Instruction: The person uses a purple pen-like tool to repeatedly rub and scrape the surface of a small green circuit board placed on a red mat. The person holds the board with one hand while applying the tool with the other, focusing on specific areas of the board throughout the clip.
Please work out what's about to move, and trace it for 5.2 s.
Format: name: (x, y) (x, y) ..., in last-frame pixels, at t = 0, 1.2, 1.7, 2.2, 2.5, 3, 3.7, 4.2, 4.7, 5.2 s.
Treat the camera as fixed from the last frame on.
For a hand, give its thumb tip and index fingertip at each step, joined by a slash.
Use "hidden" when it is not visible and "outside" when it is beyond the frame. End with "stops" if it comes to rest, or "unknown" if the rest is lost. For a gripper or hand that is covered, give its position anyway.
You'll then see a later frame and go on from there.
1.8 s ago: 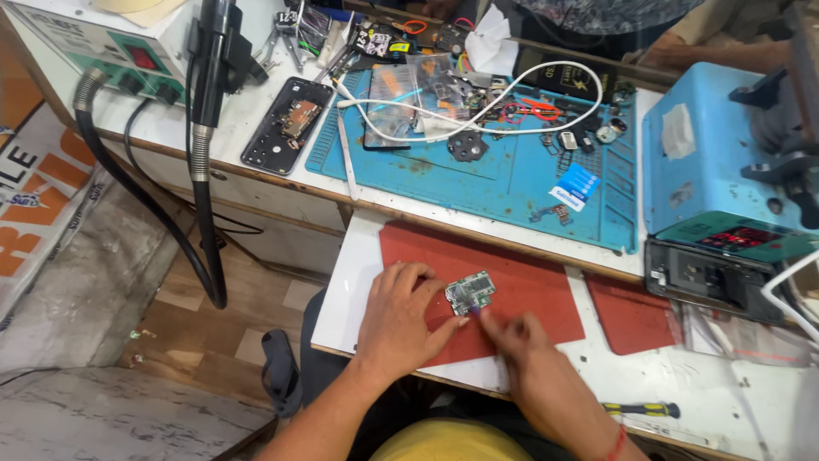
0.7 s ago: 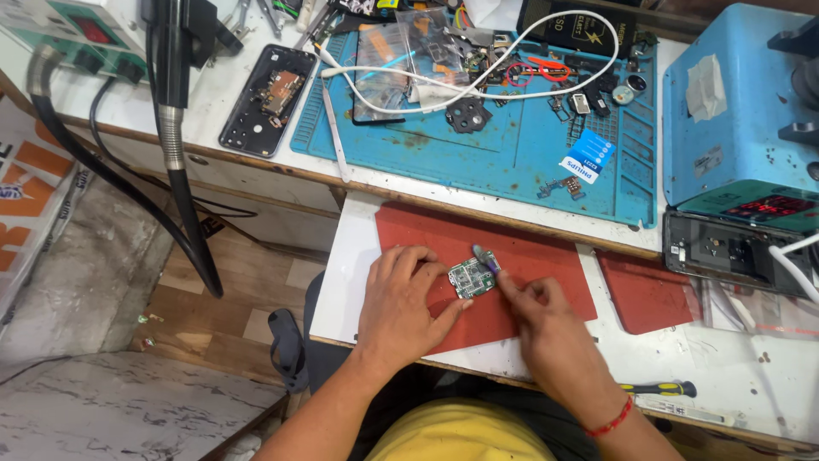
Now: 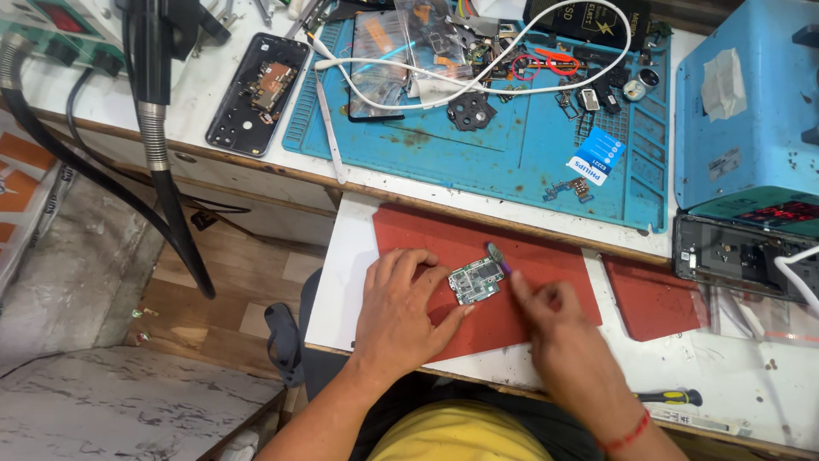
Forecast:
purple toothbrush: (509, 271) (505, 286) (484, 307) (475, 308) (461, 329) (435, 295) (450, 302) (461, 315) (463, 322) (448, 321)
small green circuit board: (476, 280) (473, 277) (471, 272) (471, 272) (481, 280) (479, 279) (466, 266) (476, 273) stops
left hand: (468, 311)/(446, 271) (467, 307)/(450, 272) (492, 338)/(480, 301) (472, 323)/(487, 329) (459, 351)/(466, 319) (418, 330)/(424, 296) (426, 338)/(443, 298) (442, 348)/(448, 313) (457, 348)/(457, 328) (438, 353)/(439, 330)
right hand: (542, 327)/(518, 275) (539, 342)/(513, 285) (499, 336)/(504, 286) (506, 300)/(492, 266) (516, 286)/(491, 276) (500, 303)/(497, 262) (494, 286)/(494, 246) (503, 288)/(496, 261) (508, 290)/(490, 265) (511, 292)/(497, 266)

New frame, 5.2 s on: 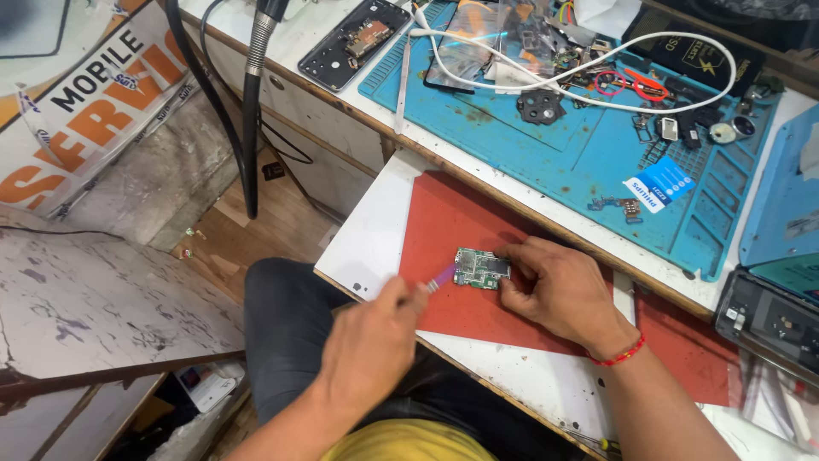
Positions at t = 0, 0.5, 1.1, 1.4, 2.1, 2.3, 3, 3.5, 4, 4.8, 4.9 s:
purple toothbrush: (433, 286) (441, 291) (423, 264) (432, 270) (438, 288) (430, 283) (443, 278) (434, 279) (445, 297) (437, 280) (424, 265)
left hand: (411, 311)/(420, 291) (427, 311)/(435, 297) (412, 286)/(417, 270) (415, 291)/(425, 274) (429, 310)/(432, 292) (420, 303)/(425, 287) (421, 299)/(429, 286) (414, 299)/(427, 284) (425, 318)/(436, 294) (424, 290)/(415, 289) (405, 290)/(413, 271)
right hand: (505, 285)/(500, 255) (502, 280)/(497, 251) (495, 272)/(491, 247) (492, 274)/(490, 246) (495, 280)/(491, 252) (497, 277)/(491, 252) (493, 280)/(491, 248) stops

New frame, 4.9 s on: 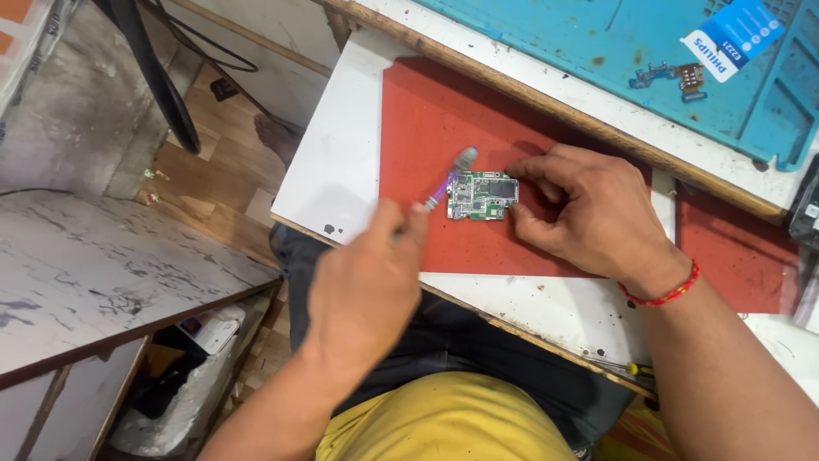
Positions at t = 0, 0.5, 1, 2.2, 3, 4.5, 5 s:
purple toothbrush: (430, 204) (459, 234) (449, 241) (452, 220) (444, 222) (417, 202) (419, 215)
left hand: (410, 240)/(416, 214) (436, 264)/(447, 236) (422, 269)/(436, 241) (438, 237)/(423, 241) (421, 250)/(431, 220) (399, 233)/(404, 216) (395, 243)/(408, 219)
right hand: (518, 210)/(514, 176) (518, 207)/(513, 172) (518, 206)/(514, 170) (513, 206)/(513, 164) (512, 207)/(512, 158) (496, 217)/(497, 162) (507, 225)/(500, 178)

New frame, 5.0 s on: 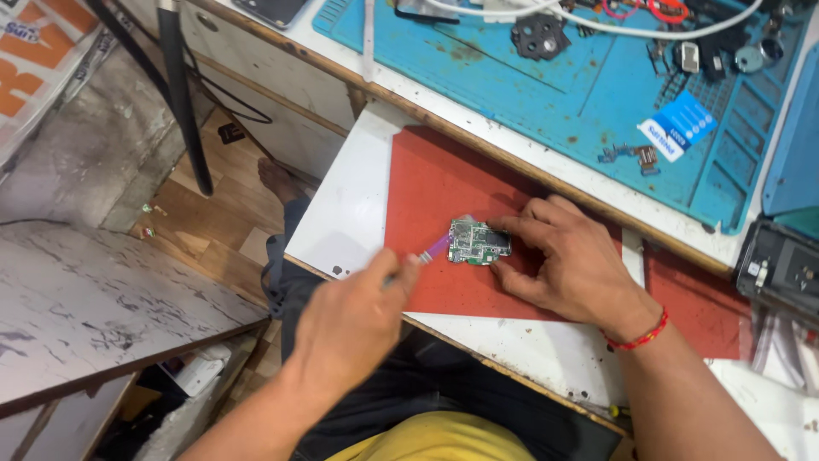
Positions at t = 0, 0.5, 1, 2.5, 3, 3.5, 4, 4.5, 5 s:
purple toothbrush: (424, 257) (444, 283) (442, 278) (435, 265) (434, 269) (442, 280) (549, 235) (506, 244) (506, 247)
left hand: (401, 282)/(413, 260) (419, 305)/(434, 282) (413, 306)/(430, 277) (410, 294)/(423, 266) (405, 299)/(418, 273) (427, 309)/(433, 286) (461, 306)/(458, 296) (471, 279)/(442, 233) (470, 273)/(442, 231)
right hand: (501, 270)/(495, 229) (503, 266)/(493, 223) (500, 265)/(492, 223) (496, 265)/(489, 222) (496, 267)/(490, 224) (496, 274)/(491, 227) (536, 257)/(525, 226) (531, 295)/(515, 240) (542, 311)/(514, 247)

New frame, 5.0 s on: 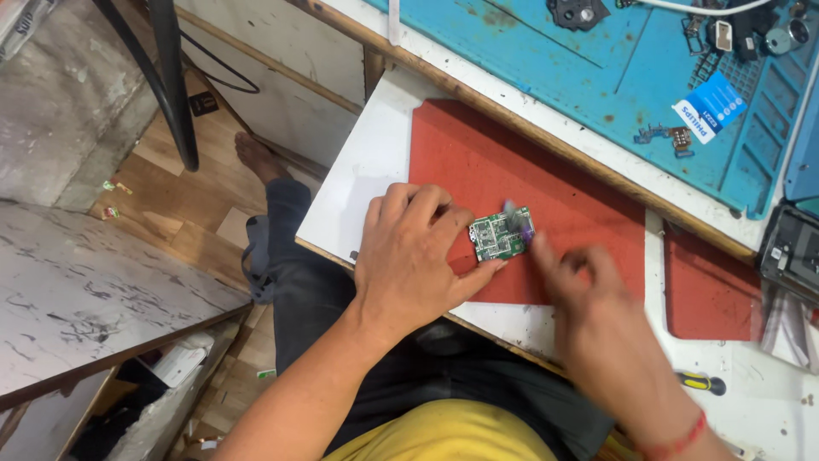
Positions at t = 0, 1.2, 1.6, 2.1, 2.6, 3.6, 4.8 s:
purple toothbrush: (530, 237) (531, 232) (519, 233) (528, 229) (499, 247) (518, 238) (521, 245)
left hand: (496, 266)/(468, 221) (502, 270)/(474, 227) (495, 270)/(471, 215) (479, 273)/(474, 208) (484, 268)/(472, 208) (484, 262)/(471, 220) (491, 279)/(464, 235)
right hand: (567, 302)/(540, 238) (565, 297)/(539, 234) (558, 295)/(530, 231) (561, 287)/(540, 228) (535, 309)/(510, 246) (557, 308)/(526, 238) (563, 304)/(533, 245)

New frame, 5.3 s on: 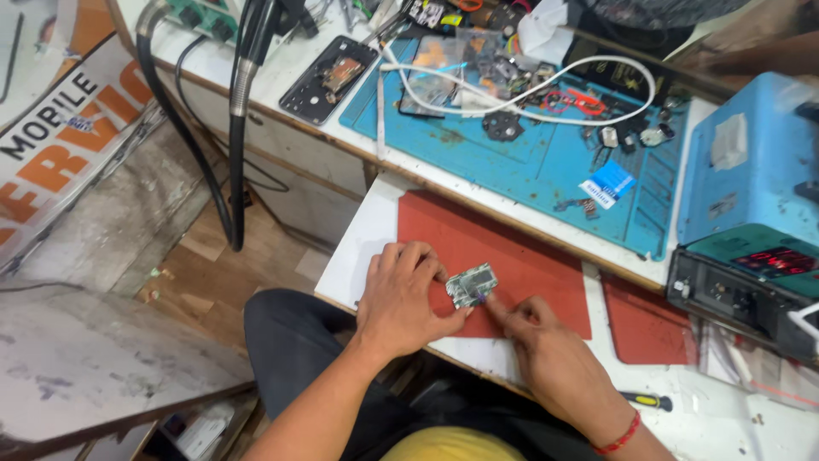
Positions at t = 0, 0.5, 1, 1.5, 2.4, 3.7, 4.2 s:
purple toothbrush: (485, 298) (476, 294) (483, 286) (488, 270) (486, 263) (491, 270) (467, 286)
small green circuit board: (471, 286) (472, 271) (468, 256) stops
left hand: (461, 311)/(438, 279) (462, 298)/(440, 263) (451, 278)/(441, 243) (449, 282)/(453, 236) (461, 290)/(452, 229) (461, 285)/(450, 236) (452, 286)/(445, 243)
right hand: (516, 340)/(487, 292) (510, 341)/(482, 293) (520, 330)/(487, 282) (524, 326)/(494, 266) (518, 310)/(496, 267) (524, 322)/(501, 263) (503, 335)/(470, 279)

